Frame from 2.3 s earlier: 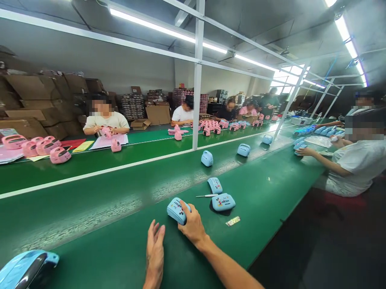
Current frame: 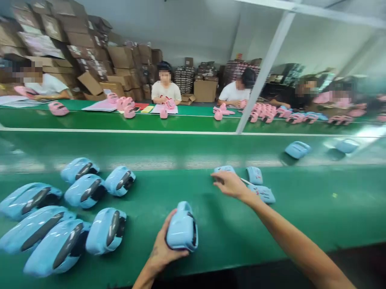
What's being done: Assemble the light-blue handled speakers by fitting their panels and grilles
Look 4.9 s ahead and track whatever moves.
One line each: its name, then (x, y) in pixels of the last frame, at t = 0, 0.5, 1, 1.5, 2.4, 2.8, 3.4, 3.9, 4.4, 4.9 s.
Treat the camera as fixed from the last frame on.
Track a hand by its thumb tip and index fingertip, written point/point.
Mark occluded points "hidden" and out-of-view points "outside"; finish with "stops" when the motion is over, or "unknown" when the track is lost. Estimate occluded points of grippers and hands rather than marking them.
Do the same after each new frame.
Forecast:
light-blue handled speaker: (182, 229) (172, 218) (174, 219) (172, 219) (173, 227) (170, 230) (171, 233) (174, 232) (178, 223) (179, 226)
light-blue Mickey front panel: hidden hidden hidden (207, 202) (183, 226) (182, 230) (182, 233) (184, 234) (182, 235) (179, 239)
left hand: (188, 250)/(178, 210) (176, 227)/(164, 205) (179, 230)/(164, 205) (162, 217)/(165, 208) (172, 223)/(165, 210) (173, 225)/(164, 211) (178, 226)/(166, 214) (179, 223)/(169, 213) (176, 235)/(170, 207) (178, 225)/(173, 212)
right hand: (215, 186)/(210, 180) (229, 178)/(216, 174) (229, 179)/(216, 172) (213, 198)/(201, 184) (169, 265)/(174, 207) (170, 275)/(172, 210) (175, 275)/(172, 215) (174, 275)/(172, 215) (187, 218)/(187, 197) (180, 226)/(185, 207)

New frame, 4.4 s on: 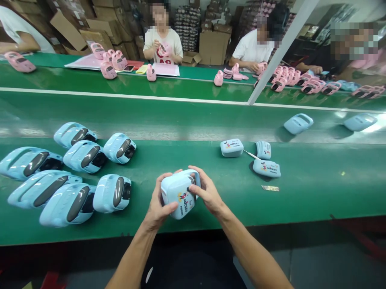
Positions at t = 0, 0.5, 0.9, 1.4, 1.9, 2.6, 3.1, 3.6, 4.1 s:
light-blue handled speaker: (180, 193) (181, 196) (172, 186) (178, 184) (186, 181) (186, 147) (197, 119) (193, 118) (193, 118)
light-blue handled speaker: (113, 193) (113, 193) (113, 193) (113, 193) (113, 193) (113, 193) (131, 191) (145, 189) (156, 187)
light-blue Mickey front panel: (183, 202) (181, 206) (166, 195) (175, 195) (186, 195) (185, 153) hidden hidden hidden
left hand: (178, 203)/(170, 177) (180, 194)/(173, 182) (155, 180)/(160, 179) (159, 172)/(170, 172) (174, 170)/(178, 179) (144, 194)/(148, 183) unknown
right hand: (189, 188)/(189, 168) (181, 195)/(186, 177) (186, 191)/(186, 169) (181, 199)/(183, 173) (197, 169)/(191, 180) (192, 138)/(193, 144) (202, 123)/(201, 119) (233, 147)/(221, 140) (236, 154)/(220, 144)

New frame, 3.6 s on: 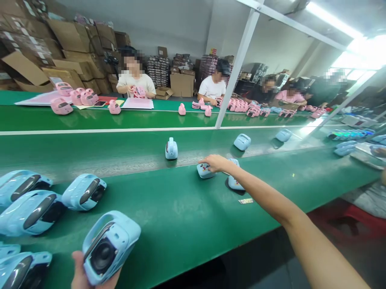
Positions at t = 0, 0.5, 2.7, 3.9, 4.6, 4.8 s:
stack of light-blue Mickey panels: (206, 170) (204, 170) (197, 173) (177, 180) stops
light-blue handled speaker: (120, 237) (135, 231) (144, 224) (163, 223) stops
light-blue Mickey front panel: hidden hidden hidden (176, 176) (191, 164) (200, 182)
right hand: (211, 170)/(199, 165) (214, 176)/(198, 169) (202, 183)/(197, 161) (179, 185)/(173, 180) (191, 165)/(184, 161) (207, 175)/(196, 176)

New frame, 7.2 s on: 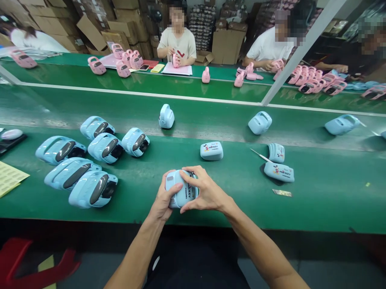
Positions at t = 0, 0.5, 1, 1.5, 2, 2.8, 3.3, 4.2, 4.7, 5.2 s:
light-blue handled speaker: (180, 189) (182, 183) (177, 187) (176, 186) (178, 180) (178, 174) (173, 174) (190, 177) stops
light-blue Mickey front panel: (189, 190) (179, 183) (173, 193) (173, 193) (177, 190) (178, 186) (173, 184) hidden hidden hidden
left hand: (183, 183)/(174, 173) (172, 175)/(176, 171) (164, 192)/(166, 169) (165, 193)/(165, 170) (162, 167)/(173, 168) (165, 166)/(172, 169) (147, 167)/(165, 168) (195, 185)/(193, 170) (196, 182)/(194, 170) (198, 186)/(189, 158)
right hand: (180, 218)/(175, 174) (188, 183)/(184, 159) (186, 190)/(184, 172) (188, 190)/(190, 160) (179, 193)/(182, 170) (185, 164)/(184, 170) (178, 184)/(181, 161) (193, 182)/(197, 164) (195, 178)/(197, 162) (207, 161)/(195, 164)

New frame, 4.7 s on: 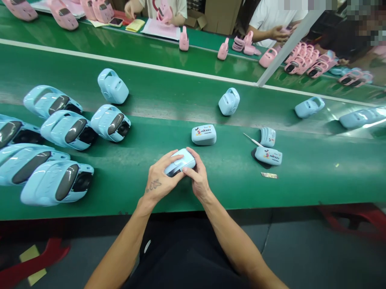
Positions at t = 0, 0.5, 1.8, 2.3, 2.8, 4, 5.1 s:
light-blue handled speaker: (180, 163) (185, 163) (190, 163) (162, 91) (151, 80) stops
light-blue handled speaker: (229, 102) (229, 102) (229, 102) (229, 102) (204, 97) (153, 166) (149, 177)
left hand: (187, 170)/(184, 157) (189, 174)/(178, 144) (192, 174)/(184, 148) (145, 152)/(146, 155) (145, 154)/(149, 163) (155, 171)/(148, 153) (152, 169)/(147, 156)
right hand: (186, 166)/(187, 148) (199, 147)/(184, 150) (192, 157)/(186, 152) (167, 89)/(168, 94) (189, 81)/(193, 78) (202, 142)/(188, 136) (155, 178)/(156, 153)

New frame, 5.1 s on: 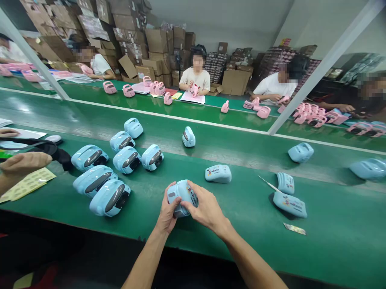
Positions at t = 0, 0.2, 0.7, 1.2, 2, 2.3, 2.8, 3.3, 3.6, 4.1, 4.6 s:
light-blue handled speaker: (182, 198) (182, 199) (184, 204) (184, 206) (184, 204) (182, 206) stops
light-blue Mickey front panel: (191, 197) (191, 199) (190, 208) (190, 210) (192, 207) (191, 209) (191, 211) (182, 217) (182, 220) (176, 214) (175, 212)
left hand: (180, 195)/(175, 184) (179, 194)/(176, 185) (178, 201)/(177, 186) (183, 205)/(176, 189) (184, 196)/(178, 188) (183, 198)/(178, 189) (186, 202)/(178, 191) (178, 219)/(173, 190) (182, 212)/(173, 193) (176, 197)/(174, 194) (173, 195)/(175, 195)
right hand: (181, 204)/(184, 182) (180, 214)/(183, 184) (184, 232)/(180, 192) (186, 236)/(180, 195) (185, 237)/(180, 188) (185, 232)/(179, 195) (182, 238)/(177, 198) (192, 206)/(192, 185) (188, 208)/(190, 189) (189, 196)/(187, 184) (192, 196)/(187, 182)

